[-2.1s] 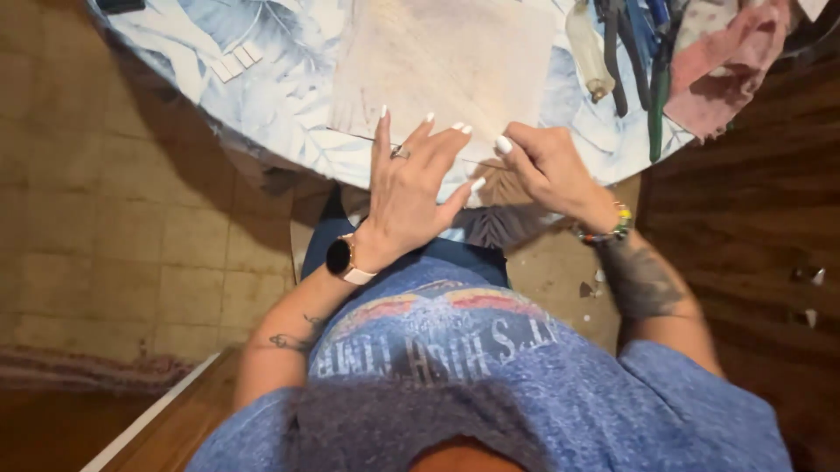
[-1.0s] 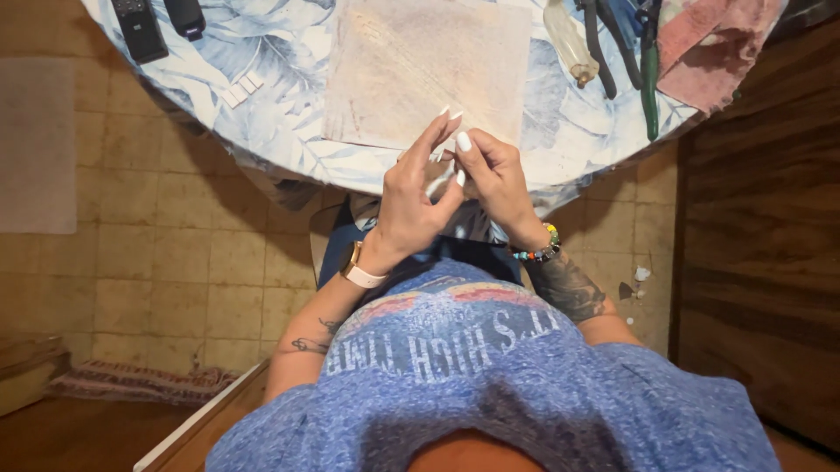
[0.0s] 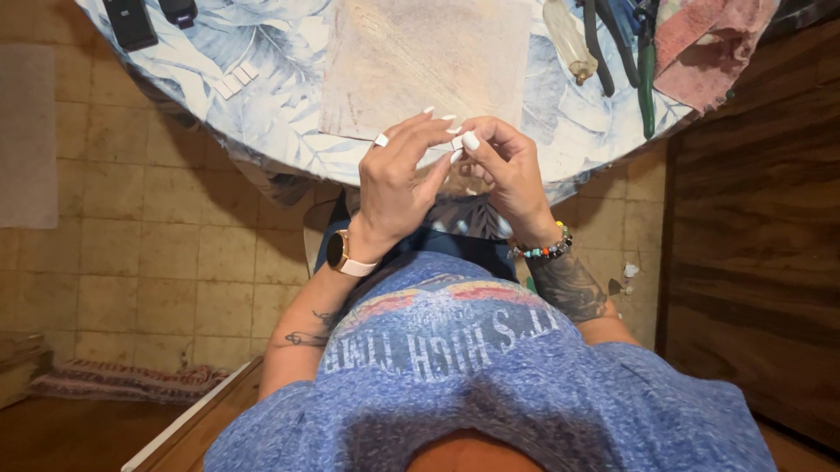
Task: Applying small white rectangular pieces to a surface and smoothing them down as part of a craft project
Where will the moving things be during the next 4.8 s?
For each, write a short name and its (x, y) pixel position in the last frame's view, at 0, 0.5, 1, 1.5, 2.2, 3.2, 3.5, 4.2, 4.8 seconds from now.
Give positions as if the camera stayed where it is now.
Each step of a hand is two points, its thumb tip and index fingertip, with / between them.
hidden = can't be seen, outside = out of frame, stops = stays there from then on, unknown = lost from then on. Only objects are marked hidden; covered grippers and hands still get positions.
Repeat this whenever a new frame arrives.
small white rectangular tile: (457, 143) (444, 151) hidden hidden (440, 146) (426, 149) (424, 148) (426, 151) (439, 164)
left hand: (455, 152)/(455, 133) (450, 158)/(451, 139) (448, 201)/(436, 140) (445, 201)/(436, 133) (434, 169)/(440, 129) (416, 148)/(422, 145) (407, 143)/(425, 136) (409, 148)/(425, 141) (445, 179)/(446, 142)
right hand: (464, 137)/(464, 148) (457, 140)/(466, 163) (474, 136)/(484, 130) (441, 74)/(456, 83) (449, 138)/(450, 164) (439, 144)/(429, 168) (436, 143)/(421, 162) (445, 144)/(423, 160) (445, 145)/(449, 165)

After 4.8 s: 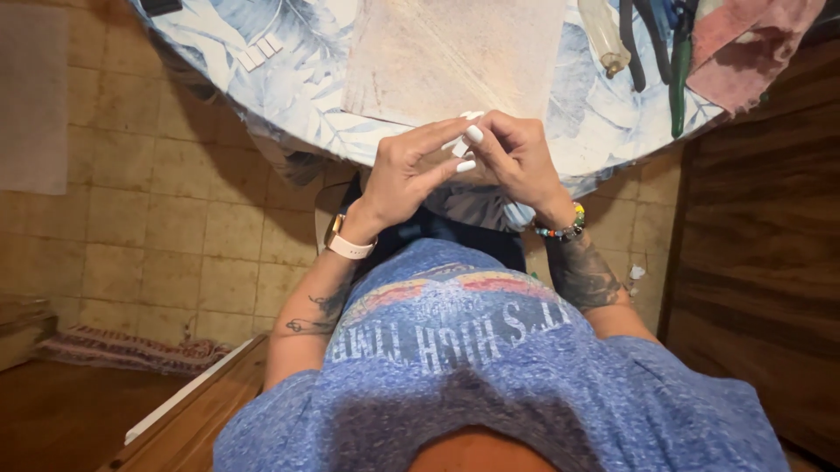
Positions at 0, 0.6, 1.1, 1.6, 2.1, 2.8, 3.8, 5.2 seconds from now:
small white rectangular tile: (462, 147) hidden hidden hidden (464, 117) (470, 121) (469, 132) hidden
left hand: (468, 163)/(471, 124) (476, 172)/(466, 125) (468, 187)/(458, 119) (466, 190)/(458, 121) (469, 152)/(464, 95) (466, 137)/(468, 103) (466, 141)/(468, 110) (469, 185)/(463, 124)
right hand: (470, 128)/(472, 149) (491, 116)/(500, 119) (474, 84)/(483, 91) (497, 103)/(513, 110) (471, 118)/(465, 129) (484, 120)/(478, 143) (476, 120)/(475, 142) (515, 137)/(520, 132)

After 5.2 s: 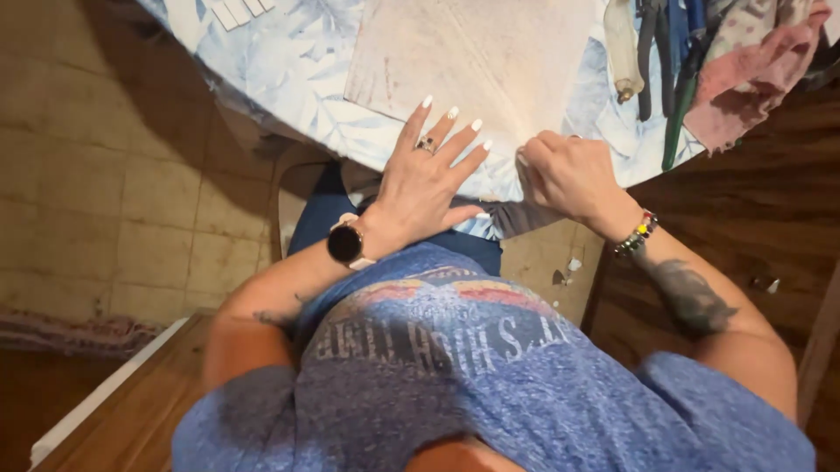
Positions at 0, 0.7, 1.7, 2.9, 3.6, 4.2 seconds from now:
small white rectangular tile: hidden (490, 162) (488, 171) (463, 148) outside outside
left hand: (481, 213)/(486, 150) (481, 192)/(498, 136) (489, 204)/(499, 145) (462, 187)/(462, 132) (372, 82)/(389, 64) (380, 78)/(392, 63)
right hand: (527, 162)/(532, 158) (502, 158)/(489, 179) (515, 168)/(495, 203) (469, 136)/(466, 149) outside outside

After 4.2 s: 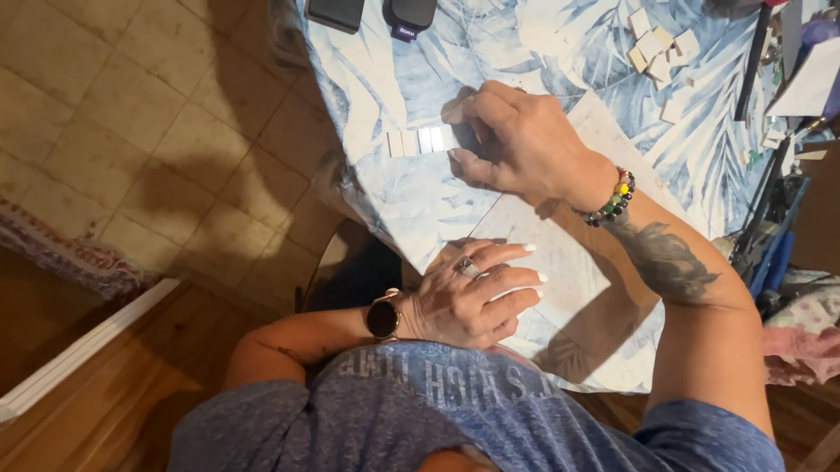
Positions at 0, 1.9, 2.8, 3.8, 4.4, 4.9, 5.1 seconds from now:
small white rectangular tile: (638, 59) (638, 59) (623, 65) (605, 312) hidden hidden hidden
left hand: (517, 301)/(533, 291) (535, 283)/(554, 276) (534, 286)/(553, 282) (614, 367)/(657, 368) (541, 393)/(578, 350) (534, 400)/(577, 352) (539, 401)/(578, 348)
right hand: (456, 151)/(459, 119) (708, 32)/(712, 23) (643, 71)/(653, 59) (644, 351)/(611, 330) (595, 338)/(607, 334) (575, 194)/(586, 193) (588, 319)/(600, 312)

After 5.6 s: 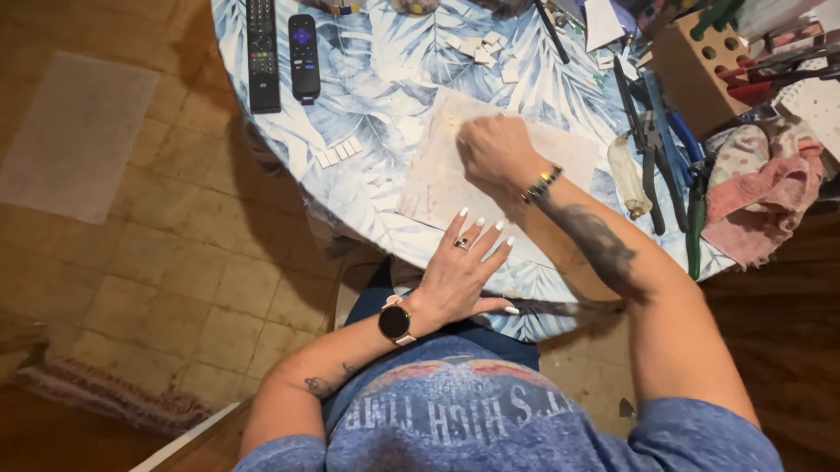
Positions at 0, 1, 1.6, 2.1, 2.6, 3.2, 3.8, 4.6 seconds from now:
small white rectangular tile: hidden (497, 212) (500, 220) hidden hidden hidden (514, 245) (533, 239)
left hand: (512, 309)/(512, 243) (468, 237)/(507, 194) (475, 239)/(512, 204) (482, 263)/(503, 232) (494, 300)/(497, 251) (524, 269)/(518, 222) (513, 244)/(525, 228) (513, 275)/(517, 241)
right hand: (465, 148)/(473, 143) (501, 220)/(491, 232) (506, 223)/(496, 242) (521, 243)/(534, 246) (473, 153)/(483, 153) (554, 240)/(549, 248) (519, 249)/(511, 260) (541, 230)/(532, 245)

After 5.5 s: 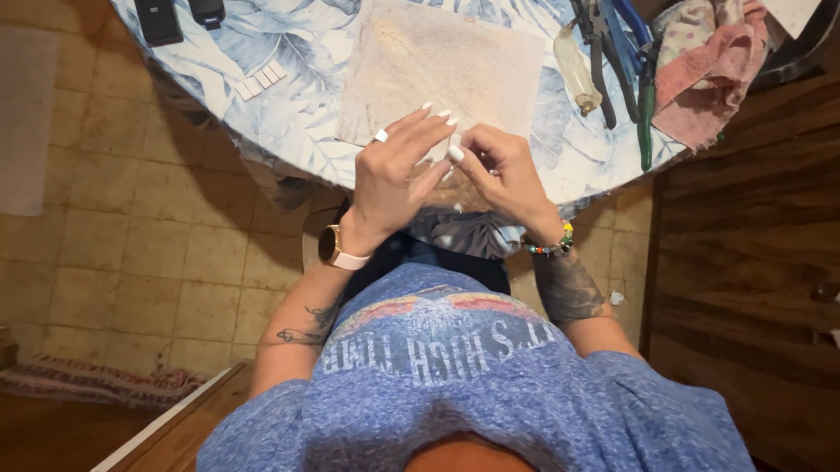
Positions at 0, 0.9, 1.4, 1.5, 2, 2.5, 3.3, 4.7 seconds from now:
small white rectangular tile: (454, 143) hidden hidden hidden hidden hidden (469, 159) hidden
left hand: (454, 161)/(454, 129) (472, 217)/(466, 165) (480, 217)/(468, 160) (475, 214)/(467, 161) (478, 213)/(465, 157) (477, 217)/(467, 159) (471, 176)/(468, 141) (455, 218)/(441, 157)
right hand: (450, 149)/(458, 160) (402, 68)/(413, 65) (429, 79)/(437, 72) (399, 49)/(407, 43) (458, 113)/(470, 109) (517, 163)/(526, 160) (476, 152)/(473, 172) unknown

